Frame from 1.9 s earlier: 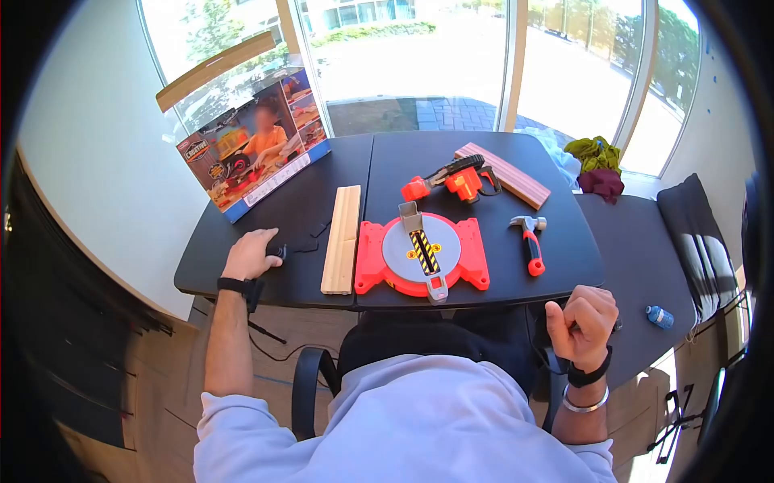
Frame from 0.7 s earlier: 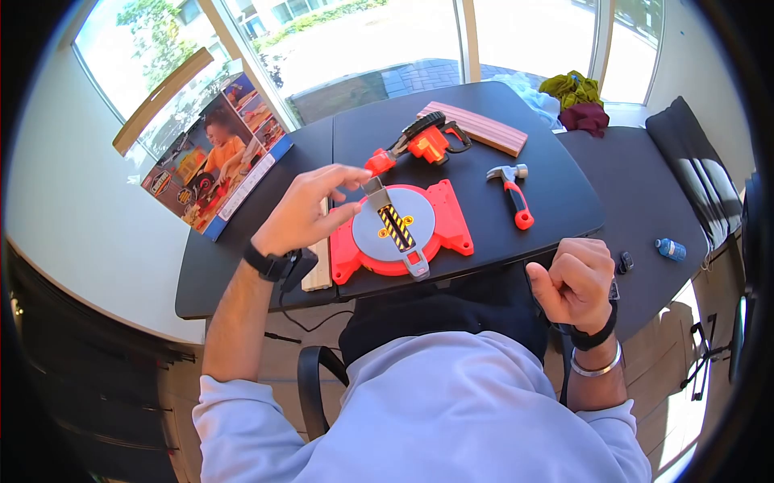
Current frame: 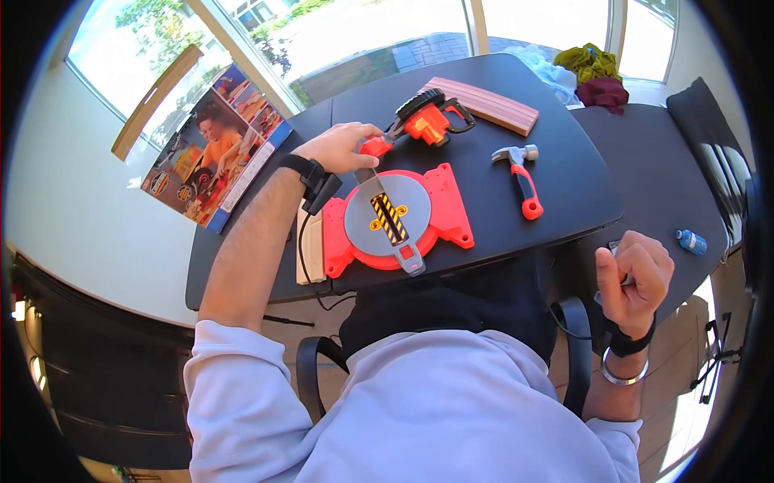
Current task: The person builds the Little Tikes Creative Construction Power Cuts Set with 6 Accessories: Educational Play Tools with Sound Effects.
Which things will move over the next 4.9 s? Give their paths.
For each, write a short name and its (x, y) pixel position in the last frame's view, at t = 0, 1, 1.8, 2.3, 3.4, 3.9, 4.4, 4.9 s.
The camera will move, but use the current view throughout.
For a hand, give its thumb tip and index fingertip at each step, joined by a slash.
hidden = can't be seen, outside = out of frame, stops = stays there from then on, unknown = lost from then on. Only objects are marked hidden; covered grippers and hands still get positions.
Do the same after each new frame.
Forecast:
small black plastic fence piece: hidden hidden (420, 231) (433, 189) (427, 192) stops
left hand: (374, 159)/(379, 131) (285, 230)/(287, 216) (374, 255)/(367, 224) (356, 230)/(354, 224) (350, 241)/(347, 234) (289, 218)/(288, 217) (289, 220)/(287, 210) (283, 220)/(284, 209)
right hand: (595, 243)/(626, 275) (500, 266)/(556, 295) (433, 260)/(400, 246) (444, 179)/(430, 175) (440, 184)/(435, 185) (448, 203)/(427, 185) (499, 220)/(499, 206) (500, 241)/(503, 227)

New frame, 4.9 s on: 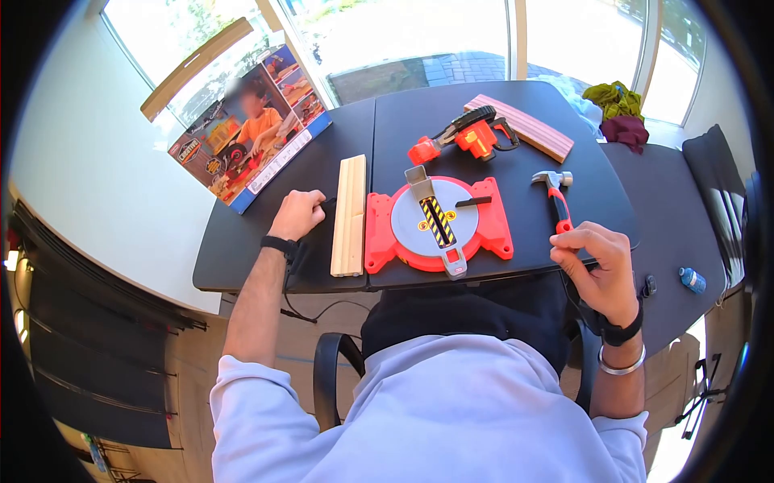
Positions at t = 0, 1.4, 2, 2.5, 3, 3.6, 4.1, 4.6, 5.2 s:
red and black toy saw head: (469, 132) (469, 132) (469, 132) (469, 132) (482, 132) (491, 51) (562, 133) (492, 114) (435, 138)
small black plastic fence piece: (328, 202) (396, 210) stops
left hand: (319, 209)/(321, 198) (380, 206)/(383, 204) (376, 208)/(385, 209) (381, 195)/(386, 195) (489, 120)/(477, 89) (489, 40)/(467, 23) (545, 133)/(525, 81) (480, 141)/(435, 84) (410, 160)/(404, 138)
right hand: (555, 250)/(559, 238) (560, 259)/(565, 251) (551, 262)/(556, 254) (558, 255)/(563, 245) (576, 248)/(584, 241) (573, 224)/(583, 202) (597, 89)/(607, 90) (474, 26)/(536, 56) (417, 89)/(431, 99)

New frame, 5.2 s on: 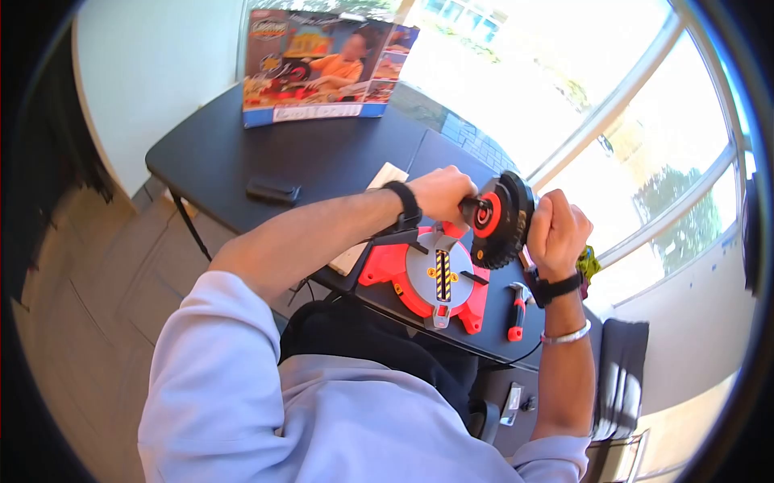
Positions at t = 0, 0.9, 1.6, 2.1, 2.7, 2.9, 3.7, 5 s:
red and black toy saw head: (498, 220) (488, 238) (488, 234) (487, 234) (483, 237) (481, 238) (466, 275) (499, 250)
light tan toy wood plank: (373, 208) (373, 208) (373, 208) (373, 208) (373, 208) (373, 208) (373, 208) (390, 163)
left hand: (462, 218)/(468, 197) (451, 233)/(450, 221) (448, 234)/(451, 219) (450, 233)/(452, 215) (448, 233)/(450, 220) (447, 234)/(454, 220) (433, 224)/(453, 225) (390, 206)/(386, 143)
right hand: (545, 197)/(544, 208) (501, 209)/(515, 221) (505, 202)/(534, 234) (503, 205)/(532, 235) (501, 213)/(523, 238) (503, 219)/(519, 243) (452, 324)/(491, 277) (549, 343)/(574, 331)

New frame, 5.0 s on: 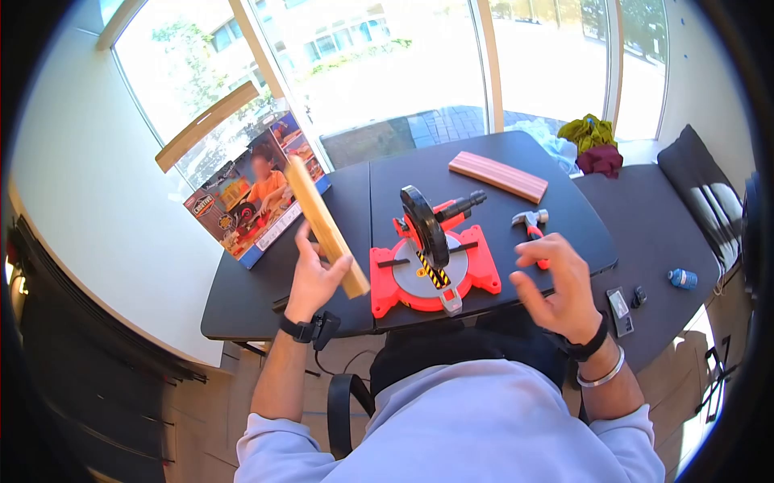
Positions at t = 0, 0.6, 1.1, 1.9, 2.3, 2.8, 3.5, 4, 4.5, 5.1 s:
red and black toy saw head: (427, 222) (427, 222) (427, 222) (424, 251) (420, 251) (419, 254) (425, 249) stops
light tan toy wood plank: (327, 227) (450, 308) (451, 274) (436, 271) (445, 271) (447, 273) (440, 274) (444, 274) stops
left hand: (344, 255)/(311, 219) (405, 300)/(376, 266) (421, 300)/(421, 267) (417, 297)/(407, 272) (422, 298)/(411, 275) (425, 296)/(412, 274) (424, 299)/(414, 273) (423, 299)/(414, 272) (425, 298)/(415, 274) (426, 298)/(417, 279)
right hand: (523, 263)/(532, 235) (494, 315)/(491, 292) (491, 245)/(495, 213) (438, 249)/(462, 249) (430, 242)/(464, 245) (426, 257)/(459, 246) (429, 254)/(464, 241) (432, 262)/(467, 248) (435, 264)/(468, 248) (435, 246)/(467, 243)

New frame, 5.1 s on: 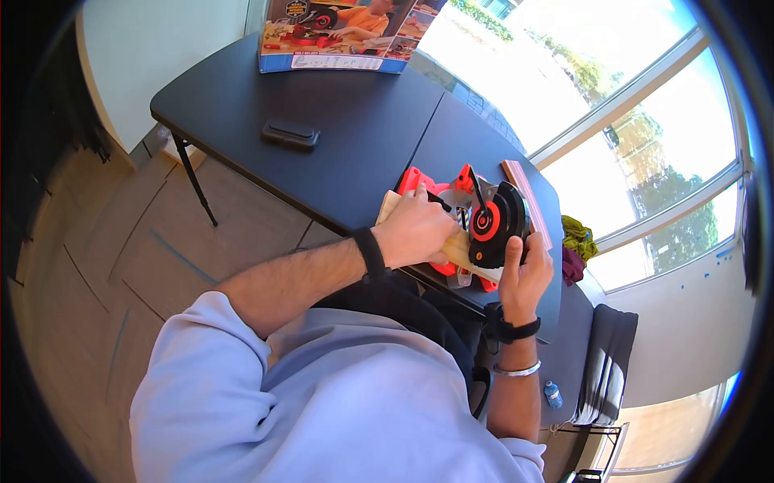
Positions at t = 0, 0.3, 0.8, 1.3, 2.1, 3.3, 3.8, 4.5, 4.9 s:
right hand: (510, 232)/(521, 249) (495, 240)/(516, 254) (484, 245)/(510, 258) (532, 209)/(535, 233) (497, 242)/(519, 253) (504, 251)/(519, 254) (530, 219)/(534, 235) (502, 243)/(518, 255) (488, 249)/(511, 257)

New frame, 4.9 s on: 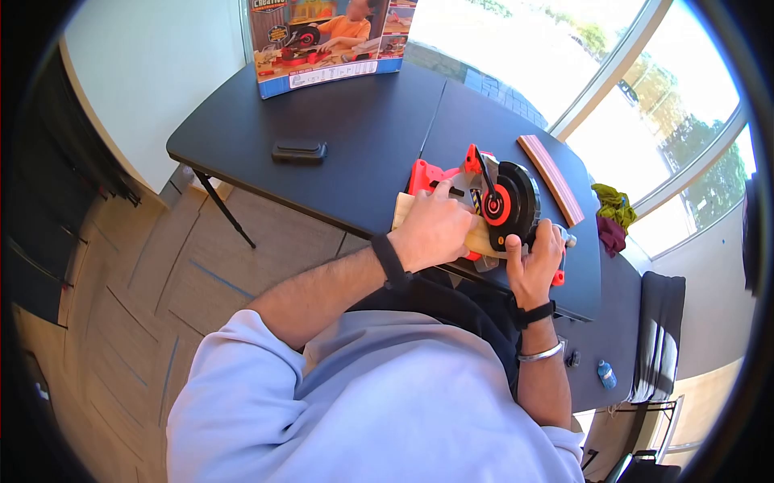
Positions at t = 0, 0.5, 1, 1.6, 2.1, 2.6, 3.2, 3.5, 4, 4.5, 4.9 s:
red and black toy saw head: (508, 205) (512, 202) (512, 201) (511, 204) (524, 171) stops
light tan toy wood plank: (473, 234) (474, 233) (474, 232) (475, 231) (477, 230) (480, 221) (499, 224) (491, 221) stops
toy hammer with red and black handle: (565, 252) (565, 252) (565, 252) (565, 252) (565, 252) (565, 252) (560, 253) (552, 263) (559, 245) (544, 241) (533, 217)
left hand: (457, 248)/(462, 225) (458, 248)/(465, 222) (456, 245)/(467, 221) (456, 245)/(466, 219) (461, 247)/(472, 218) (450, 235)/(468, 203) (484, 246)/(503, 218) (506, 249)/(528, 222) (502, 241)/(528, 224) stops
right hand: (503, 229)/(532, 234) (517, 219)/(543, 224) (520, 211)/(541, 221) (503, 228)/(535, 227) (534, 146)/(557, 174) (585, 228)/(595, 225) (560, 272)/(568, 258) (552, 273)/(548, 275) (558, 262)/(566, 244) (553, 255)/(549, 236) (545, 234)/(537, 230)

